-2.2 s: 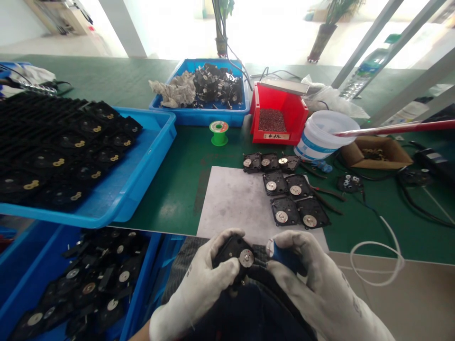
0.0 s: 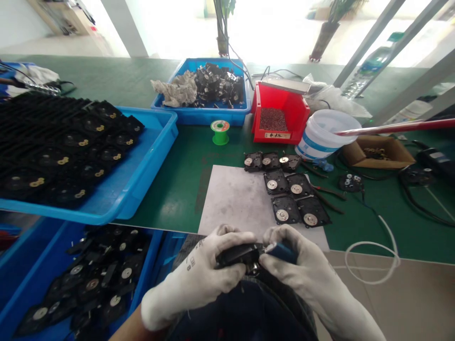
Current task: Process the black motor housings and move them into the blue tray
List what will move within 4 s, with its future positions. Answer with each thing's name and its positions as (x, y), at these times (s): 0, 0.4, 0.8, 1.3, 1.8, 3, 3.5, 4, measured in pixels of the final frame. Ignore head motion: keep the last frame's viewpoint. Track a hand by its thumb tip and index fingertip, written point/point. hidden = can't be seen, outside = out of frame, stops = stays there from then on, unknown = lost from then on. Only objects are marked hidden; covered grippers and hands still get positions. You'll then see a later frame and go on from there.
black motor housing: (239, 255) (248, 252) (246, 251) (241, 260) (243, 243) (81, 283) hidden hidden
black motor housing: (252, 162) (252, 162) (252, 162) (252, 162) (252, 162) (252, 162) (252, 162) (249, 171)
small blue handheld tool: (282, 252) (274, 245) (278, 244) (272, 267) (269, 247) hidden hidden (339, 256)
left hand: (239, 269)/(255, 239) (239, 237)/(243, 222) (251, 255)/(255, 234) (241, 265)/(251, 252) (239, 248)/(251, 242) (89, 271)/(84, 267) (167, 208)/(162, 189) (246, 184)/(256, 158)
right hand: (261, 259)/(273, 251) (256, 241)/(254, 238) (254, 243)/(259, 232) (255, 259)/(247, 246) (256, 244)/(249, 238) unknown

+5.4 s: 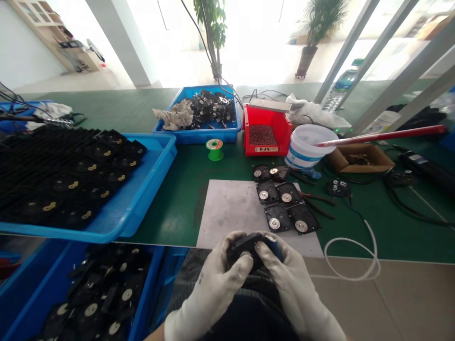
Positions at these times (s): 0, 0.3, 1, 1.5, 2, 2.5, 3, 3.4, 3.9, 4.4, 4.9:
black motor housing: (245, 251) (248, 254) (246, 264) (241, 282) (242, 280) (239, 272) (242, 270) (242, 272) (242, 274) (245, 277) (235, 262)
small blue handheld tool: (274, 248) (274, 253) (271, 259) (266, 280) (265, 275) (285, 278) (276, 276) (268, 274) (281, 259) (268, 269) (281, 251)
left hand: (250, 253)/(248, 237) (247, 247)/(251, 242) (252, 273)/(242, 241) (263, 298)/(258, 263) (260, 294)/(255, 261) (245, 275)/(242, 251) (245, 278)/(246, 247) (248, 278)/(247, 249) (247, 283)/(248, 250) (261, 290)/(260, 258) (240, 265)/(237, 242)
right hand: (254, 239)/(250, 240) (257, 253)/(250, 240) (250, 255)/(249, 255) (242, 283)/(239, 275) (242, 275)/(238, 271) (266, 275)/(267, 266) unknown

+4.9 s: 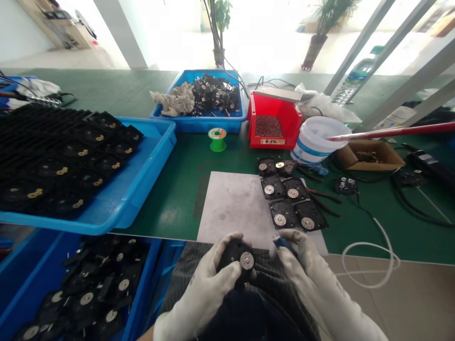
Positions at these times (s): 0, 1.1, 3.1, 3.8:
black motor housing: (238, 259) (243, 265) (242, 265) (241, 268)
small blue handheld tool: (286, 248) (272, 268) hidden (273, 278)
left hand: (244, 263)/(240, 238) (252, 272)/(250, 246) (249, 267)/(248, 241) (252, 272)/(251, 246)
right hand: (274, 249)/(274, 236) (265, 261)/(264, 264) unknown

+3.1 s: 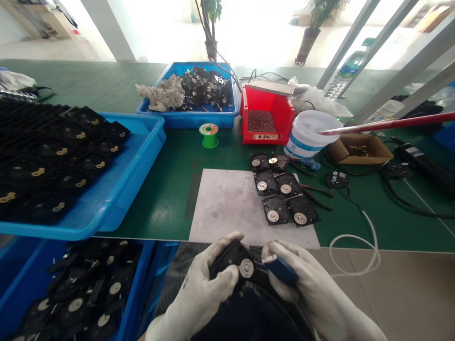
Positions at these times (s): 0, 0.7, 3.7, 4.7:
small blue handheld tool: hidden (265, 275) (324, 244) (303, 242)
left hand: (241, 265)/(241, 239) (244, 270)/(244, 243) (156, 255)/(155, 264) (273, 225)/(266, 196)

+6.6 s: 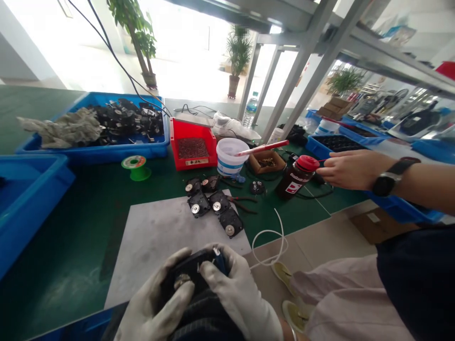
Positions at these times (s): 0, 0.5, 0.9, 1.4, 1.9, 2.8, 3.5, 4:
black motor housing: (191, 275) (178, 278) (172, 283) (165, 307) (163, 310) (160, 313) (158, 315) (153, 310)
small blue handheld tool: (220, 260) (221, 260) (207, 268) (214, 282) (184, 296) (182, 298) (183, 299) (201, 282)
right hand: (197, 265)/(198, 261) (202, 257)/(202, 253) (188, 273)/(191, 269) (204, 271)/(200, 267) (183, 275)/(173, 274) (179, 280)/(169, 281) (179, 282)/(175, 286) (191, 288)/(186, 286)

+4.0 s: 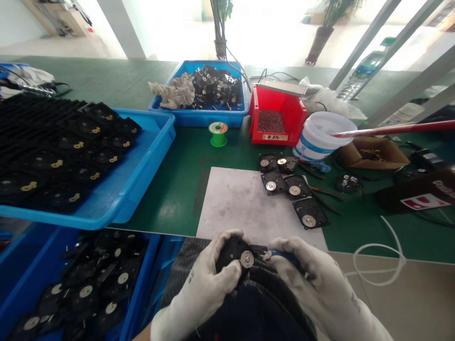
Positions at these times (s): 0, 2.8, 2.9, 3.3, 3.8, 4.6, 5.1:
black motor housing: (274, 184) (274, 184) (274, 184) (267, 191) (254, 232) (255, 269) (254, 262)
small blue handheld tool: (284, 260) hidden hidden (331, 261) (290, 235) (293, 281) (284, 283)
left hand: (240, 260)/(239, 236) (198, 237)/(197, 245) (247, 221)/(245, 202) (261, 202)/(268, 194) (249, 241)/(265, 209) (264, 283)/(263, 253) (249, 266)/(257, 255)

